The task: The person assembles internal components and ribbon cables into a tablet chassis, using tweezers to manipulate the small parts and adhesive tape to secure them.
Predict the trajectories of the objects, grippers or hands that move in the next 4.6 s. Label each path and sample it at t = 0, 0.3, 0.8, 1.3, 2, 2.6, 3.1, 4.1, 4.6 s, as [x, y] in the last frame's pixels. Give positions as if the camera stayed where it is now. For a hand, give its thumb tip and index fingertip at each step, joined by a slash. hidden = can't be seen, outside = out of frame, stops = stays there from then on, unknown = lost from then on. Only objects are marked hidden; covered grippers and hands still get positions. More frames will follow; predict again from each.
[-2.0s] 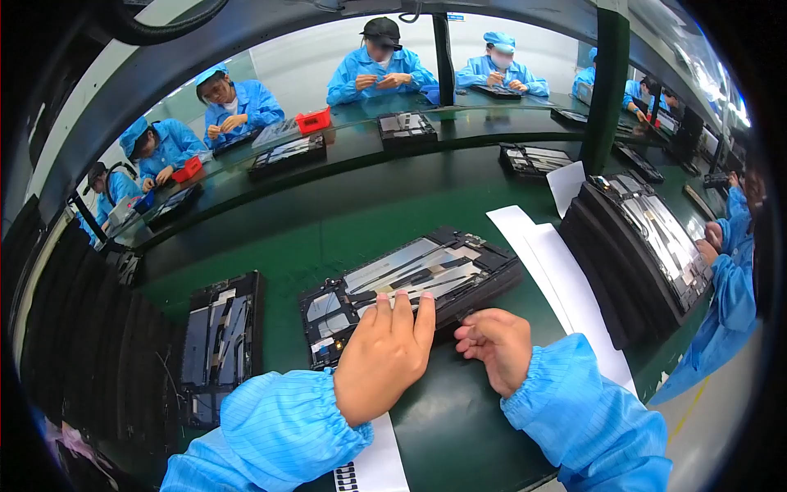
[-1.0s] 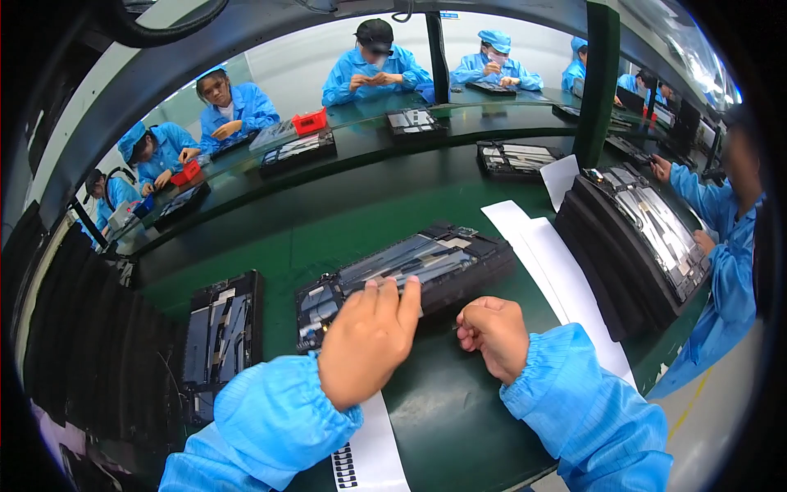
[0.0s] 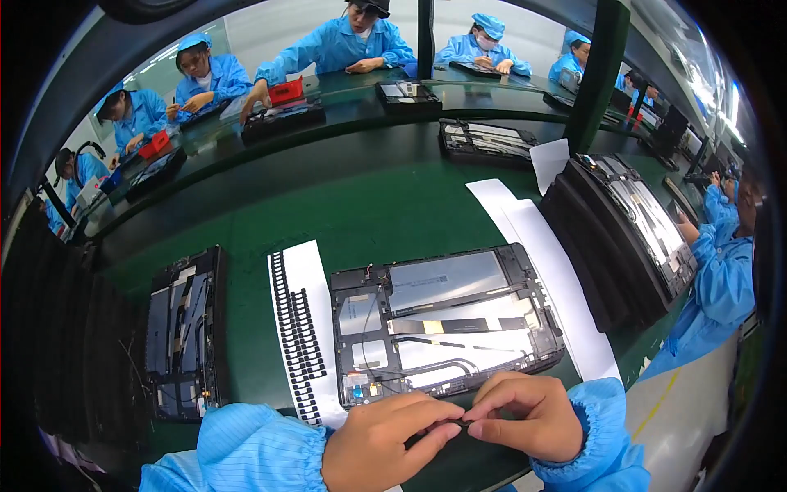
open tablet chassis on black foam tray: [445, 322] [445, 322] [445, 322] [445, 322] [430, 324] [430, 323] [429, 324] [435, 320] [434, 318]
small black tape piece: [464, 422] [452, 421] [437, 418] [450, 418] [459, 402] [452, 402] stops
left hand: [452, 435]/[458, 411] [435, 434]/[447, 399] [429, 436]/[436, 411] [420, 429]/[425, 415] [379, 434]/[402, 401] [385, 434]/[405, 405] [394, 439]/[412, 414] [406, 437]/[425, 418] [406, 433]/[421, 420]
right hand: [476, 435]/[471, 419] [466, 429]/[463, 411] [441, 424]/[450, 408] [457, 430]/[461, 415] [464, 410]/[467, 403] [458, 410]/[462, 401] stops

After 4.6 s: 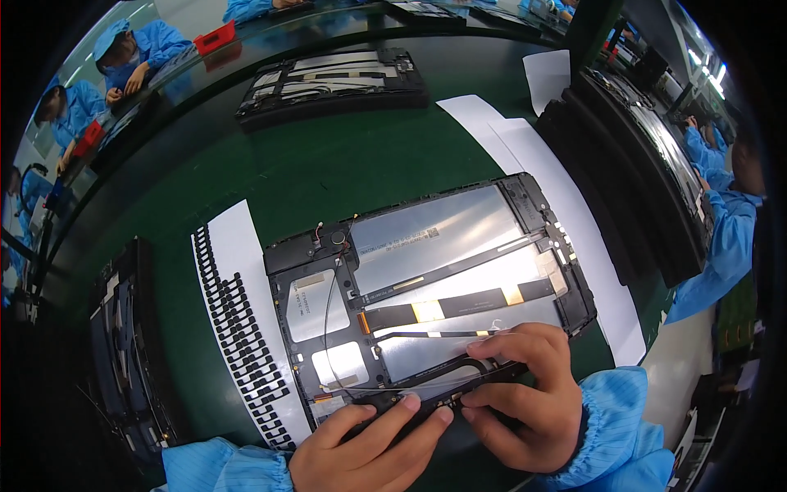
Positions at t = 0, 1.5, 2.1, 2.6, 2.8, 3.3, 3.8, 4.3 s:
open tablet chassis on black foam tray: [428, 295] [426, 322] [468, 305] [452, 284] [454, 280] [457, 279] [459, 275] [477, 274]
white sheet of black tape pieces: [248, 341] [281, 378] [245, 314] stops
left hand: [410, 454]/[427, 435] [311, 467]/[315, 445] [444, 473]/[481, 439] [470, 430]/[506, 385] [471, 428]/[507, 382] [500, 420]/[527, 377] [536, 405]/[551, 358] [485, 370]/[531, 326]
right hand: [475, 414]/[475, 402] [341, 491]/outside [606, 335]/[608, 334] [562, 369]/[563, 360] [558, 369]/[561, 360] [565, 369]/[567, 354] [550, 370]/[555, 355] [582, 342]/[591, 324]

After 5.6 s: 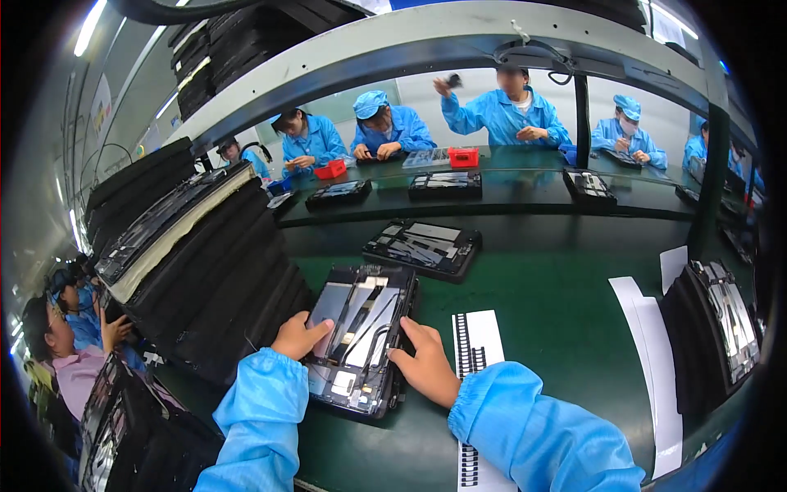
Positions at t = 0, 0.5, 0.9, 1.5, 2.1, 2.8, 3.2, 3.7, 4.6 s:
open tablet chassis on black foam tray: [357, 335] [369, 299] stops
open tablet chassis on black foam tray: [421, 246] [421, 246] [409, 256] [506, 203] [579, 373] [566, 346] [566, 346] [554, 370] [553, 367]
white sheet of black tape pieces: [482, 387] [482, 387] [482, 387] [482, 387] [482, 387] [466, 390] [465, 391] [462, 360] [462, 360]
left hand: [331, 323]/[315, 322] [356, 291]/[329, 262] [369, 251]/[354, 244] [408, 351]/[353, 268] [414, 389]/[362, 337] [464, 416]/[451, 363] [453, 412]/[448, 361] [513, 448]/[535, 429] [526, 453]/[545, 433]
right hand: [392, 354]/[404, 317] [423, 320]/[430, 310] [440, 255]/[462, 263] [590, 237]/[590, 209] [656, 343]/[646, 323] [464, 345]/[471, 345] [520, 322]/[525, 322] [573, 425]/[576, 417] [570, 427]/[573, 423]

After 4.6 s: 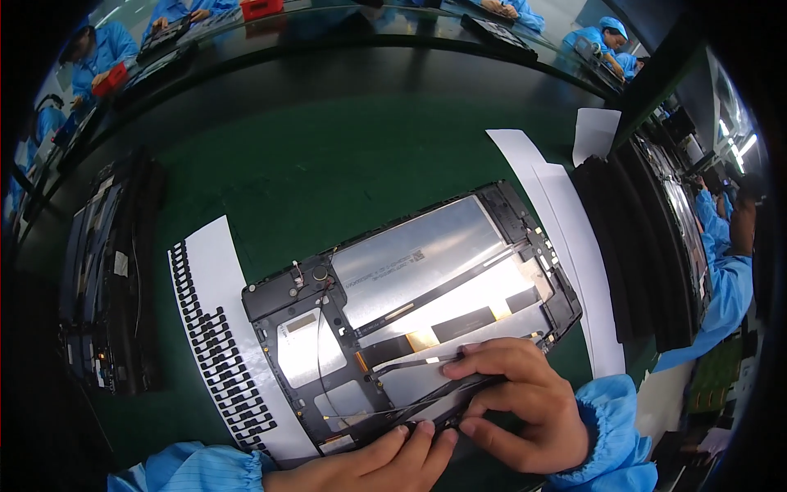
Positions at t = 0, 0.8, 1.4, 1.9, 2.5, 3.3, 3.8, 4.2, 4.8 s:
open tablet chassis on black foam tray: [412, 317] [409, 319] [428, 339] [428, 339] [446, 313] [433, 291] [431, 290] [425, 290] [432, 296]
white sheet of black tape pieces: [231, 351] [231, 351] [275, 411] [279, 386] [216, 329] stops
left hand: [407, 484]/[428, 446] [439, 475]/[453, 439] [297, 488]/[315, 478] [308, 469]/[318, 454] [434, 476]/[484, 448] [477, 426]/[506, 389] [504, 426]/[526, 376] [498, 425]/[519, 376] [446, 437]/[486, 377]
right hand: [470, 429]/[475, 422] [474, 429]/[477, 423] outside outside [592, 337]/[596, 334] [540, 366]/[543, 365] [550, 368]/[552, 352] [540, 363]/[543, 351] [528, 366]/[536, 358]

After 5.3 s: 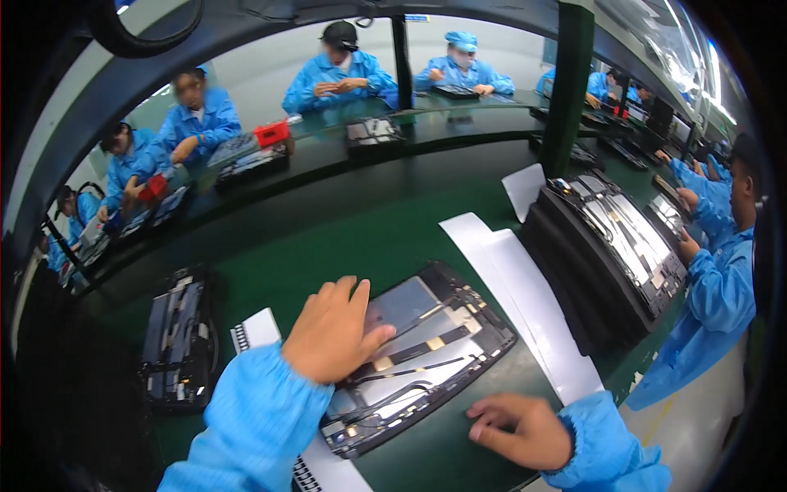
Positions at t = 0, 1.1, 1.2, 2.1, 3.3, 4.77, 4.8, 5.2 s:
open tablet chassis on black foam tray: [406, 357] [173, 336] stops
open tablet chassis on black foam tray: [621, 236] [621, 236] [621, 236] [627, 197] [404, 335] [398, 353] stops
white sheet of black tape pieces: [295, 424] [295, 424] [295, 424] [295, 424] [304, 420] [277, 379] stops
left hand: [388, 330]/[363, 286] [146, 336]/[134, 313] [154, 291]/[138, 253] [559, 157]/[495, 94] [301, 408]/[279, 377] [375, 445]/[386, 422] stops
right hand: [478, 448]/[472, 418] [185, 364]/[195, 328] [194, 341]/[203, 303] [713, 294]/[706, 250] [272, 366]/[288, 358] [421, 426]/[425, 417] [422, 425]/[425, 417] [427, 431]/[421, 419]

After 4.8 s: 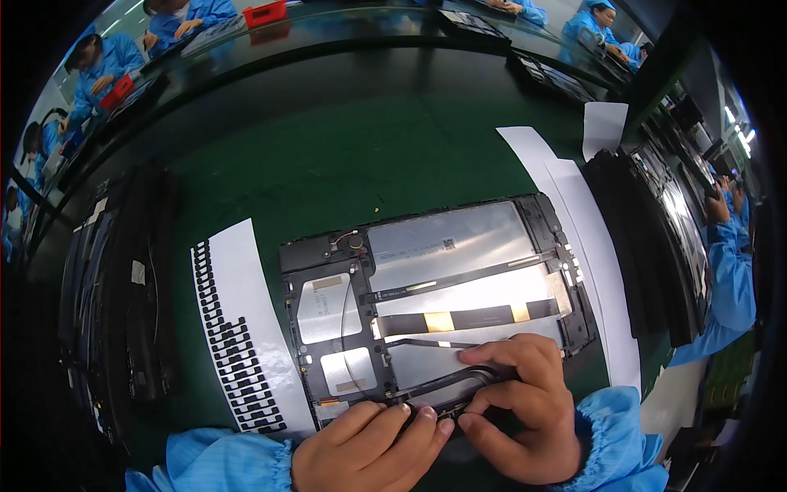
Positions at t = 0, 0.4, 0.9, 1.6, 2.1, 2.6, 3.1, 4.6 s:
open tablet chassis on black foam tray: [435, 307] [433, 310] [449, 291] [445, 295] [445, 295] [431, 299] [436, 303] [440, 277]
white sheet of black tape pieces: [247, 344] [247, 344] [247, 344] [277, 386] [280, 400] [247, 335] stops
left hand: [411, 457]/[439, 430] [409, 460]/[435, 429] [379, 443]/[423, 427] [282, 428]/[276, 407] [274, 443]/[280, 419] [463, 426]/[502, 395] [483, 442]/[515, 402] [437, 247]/[416, 208]
right hand: [472, 420]/[480, 411] [473, 424]/[474, 414] [497, 408]/[491, 395] [296, 462]/[309, 467] [524, 463]/[523, 465] [547, 371]/[553, 365] [548, 377]/[553, 370] [500, 423]/[505, 372]

